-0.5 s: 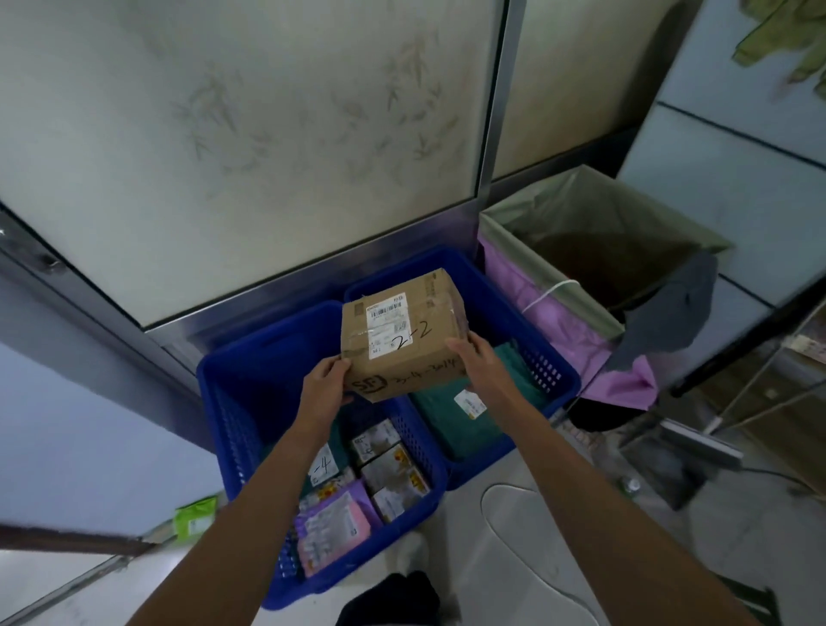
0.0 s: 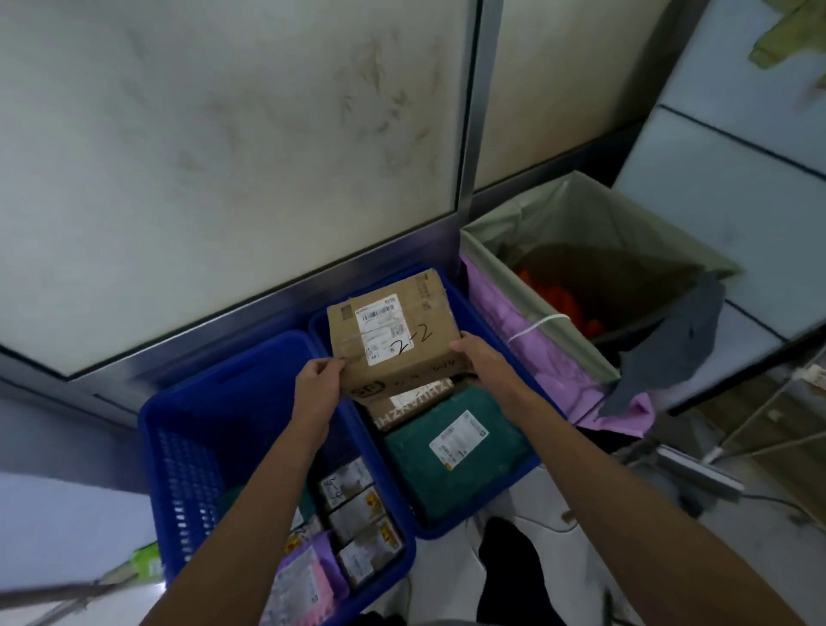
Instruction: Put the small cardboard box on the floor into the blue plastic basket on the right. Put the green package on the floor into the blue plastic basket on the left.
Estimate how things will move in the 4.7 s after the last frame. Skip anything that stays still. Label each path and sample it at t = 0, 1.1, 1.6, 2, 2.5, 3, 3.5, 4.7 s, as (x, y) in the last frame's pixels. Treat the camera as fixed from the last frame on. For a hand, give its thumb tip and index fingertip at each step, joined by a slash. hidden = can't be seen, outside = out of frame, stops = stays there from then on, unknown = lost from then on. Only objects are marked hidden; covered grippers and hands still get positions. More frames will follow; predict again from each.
small brown cardboard box marked 2-2: (394, 334) (387, 328) (372, 349) stops
left hand: (339, 359)/(341, 362) (368, 340)/(358, 338) (362, 377)/(351, 377) (373, 379)/(352, 373) (400, 377)/(383, 375) (357, 412)/(327, 412) (212, 615)/(199, 617) outside
right hand: (449, 344)/(448, 340) (420, 319)/(417, 311) (404, 345)/(402, 345) (402, 345)/(405, 349) (421, 353)/(419, 353) (394, 395)/(406, 404) (281, 568)/(304, 574) outside

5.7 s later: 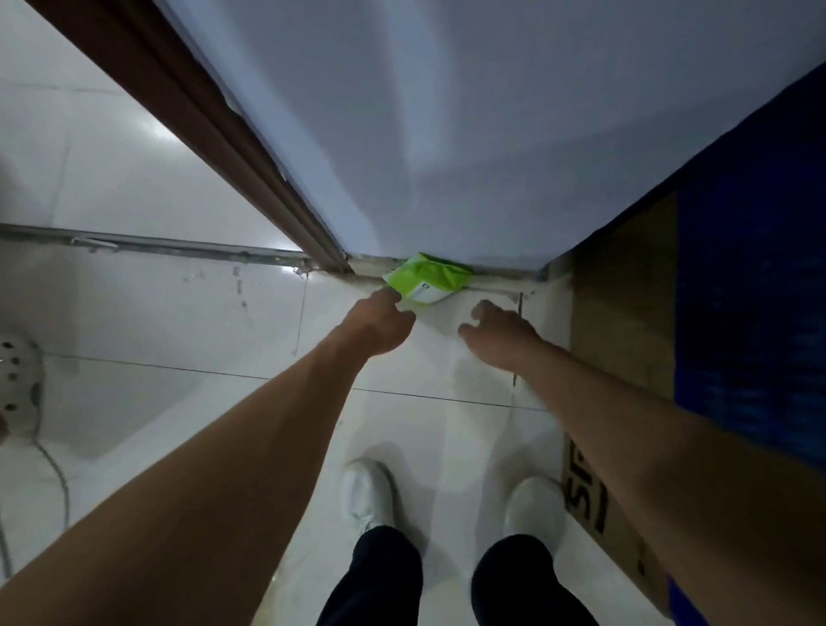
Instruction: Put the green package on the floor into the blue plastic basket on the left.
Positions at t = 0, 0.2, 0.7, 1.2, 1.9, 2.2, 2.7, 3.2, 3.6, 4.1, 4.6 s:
lime green package with white label: (426, 279) (433, 278) (443, 281) (501, 306) hidden hidden hidden hidden outside outside outside
left hand: (406, 314)/(397, 295) (420, 294)/(410, 272) (421, 308)/(425, 309) (477, 320)/(500, 310) unknown
right hand: (464, 324)/(476, 316) (443, 303)/(447, 269) (444, 300)/(464, 267) (528, 308)/(531, 301) unknown

